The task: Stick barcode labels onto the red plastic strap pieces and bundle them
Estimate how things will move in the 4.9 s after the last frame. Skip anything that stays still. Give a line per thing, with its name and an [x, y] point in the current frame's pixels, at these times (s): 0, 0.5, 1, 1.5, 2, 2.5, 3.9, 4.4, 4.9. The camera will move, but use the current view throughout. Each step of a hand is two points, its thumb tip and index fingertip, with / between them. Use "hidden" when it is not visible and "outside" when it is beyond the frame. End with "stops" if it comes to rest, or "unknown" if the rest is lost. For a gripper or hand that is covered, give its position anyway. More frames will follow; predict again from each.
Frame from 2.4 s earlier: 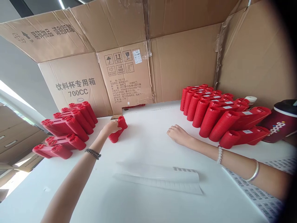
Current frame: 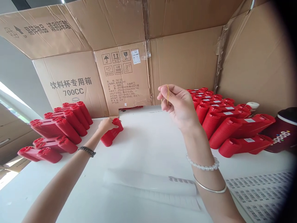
stack of red plastic straps: hidden hidden [120, 138] [123, 141] [123, 141] [121, 142] [119, 146] stops
yellow rubber band: [167, 92] [164, 95] [142, 120] [131, 133] [134, 137] hidden [132, 142] [130, 138] [130, 133]
right hand: [161, 87]/[160, 92] [158, 88]/[157, 94] [146, 107]/[149, 108] [131, 142]/[132, 133] [133, 145]/[136, 139] [134, 147]/[137, 143] [139, 149]/[136, 144] [138, 151]/[136, 140] [139, 135]/[143, 128]

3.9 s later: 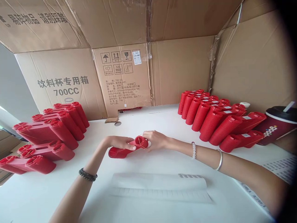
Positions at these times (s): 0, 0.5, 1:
stack of red plastic straps: [129, 147] [133, 145] [136, 145]
yellow rubber band: [139, 142] [139, 138] [141, 133]
left hand: [139, 150]/[140, 151] [137, 148]/[142, 148] [137, 136]/[150, 140]
right hand: [146, 150]/[143, 144] [148, 152]/[144, 140] [151, 134]/[153, 127]

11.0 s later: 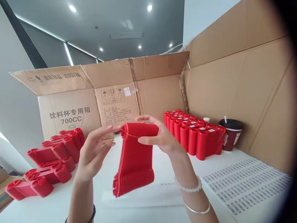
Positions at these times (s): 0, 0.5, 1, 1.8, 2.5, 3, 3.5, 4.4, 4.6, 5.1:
stack of red plastic straps: [136, 159] [136, 159] [131, 153] [134, 153] [133, 156] [128, 149] [123, 147] [123, 159] stops
yellow rubber band: [132, 134] [130, 137] [126, 129] [130, 142] [134, 157] hidden hidden hidden hidden [161, 150]
left hand: [111, 141]/[109, 127] [132, 151]/[151, 149] unknown
right hand: [138, 143]/[136, 121] [138, 138]/[140, 126] [138, 132]/[134, 135] [149, 129]/[138, 138] [144, 170]/[142, 179] [140, 134]/[132, 136] [131, 147]/[123, 129] unknown

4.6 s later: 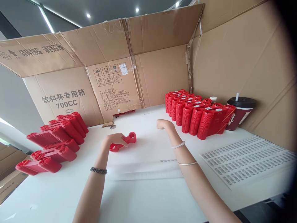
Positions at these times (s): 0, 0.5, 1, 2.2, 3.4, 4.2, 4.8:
white barcode label: hidden hidden hidden hidden [144, 106] [166, 92] [175, 88]
white barcode label: hidden hidden hidden hidden [151, 95] [177, 81] [188, 78]
white barcode label: hidden hidden hidden hidden [142, 114] [161, 102] [169, 97]
left hand: [127, 145]/[125, 144] [126, 142]/[124, 137] [161, 161]/[157, 158] [159, 164]/[156, 163] [121, 140]/[120, 139] stops
right hand: [156, 130]/[158, 130] [154, 123]/[153, 120] [168, 163]/[168, 157] [169, 155]/[157, 137] [143, 108]/[151, 95] [167, 95]/[177, 80] [177, 88]/[189, 75]

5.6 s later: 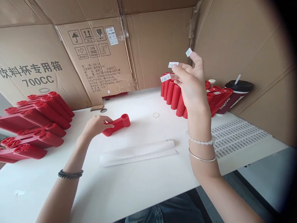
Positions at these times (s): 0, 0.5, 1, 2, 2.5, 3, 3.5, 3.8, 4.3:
small bunch of red plastic straps: hidden hidden [118, 116] [121, 107] [120, 107] [118, 109] [121, 106] stops
white barcode label: [173, 64] [172, 66] [123, 99] [122, 105] [122, 106] [119, 106] [122, 105] [120, 106] [119, 106]
white barcode label: [189, 52] [185, 55] [132, 79] [135, 64] [132, 69] [123, 72] [147, 55] [128, 53] [138, 59]
white barcode label: [165, 78] [164, 79] [128, 90] [131, 82] [130, 83] [126, 82] [142, 71] [125, 68] [132, 77]
left hand: [110, 120]/[97, 127] [110, 121]/[104, 125] [117, 119]/[116, 116] [119, 114]/[121, 112] [120, 114]/[122, 114] [119, 115]/[122, 114] [121, 114]/[122, 115] [125, 118]/[127, 121] [123, 117]/[126, 126]
right hand: [175, 66]/[187, 51] [174, 66]/[184, 54] [123, 98]/[136, 74] [128, 100]/[137, 63] [127, 100]/[134, 67] [125, 101]/[122, 75] [133, 91]/[147, 60] [129, 94]/[133, 55] [135, 89]/[139, 58]

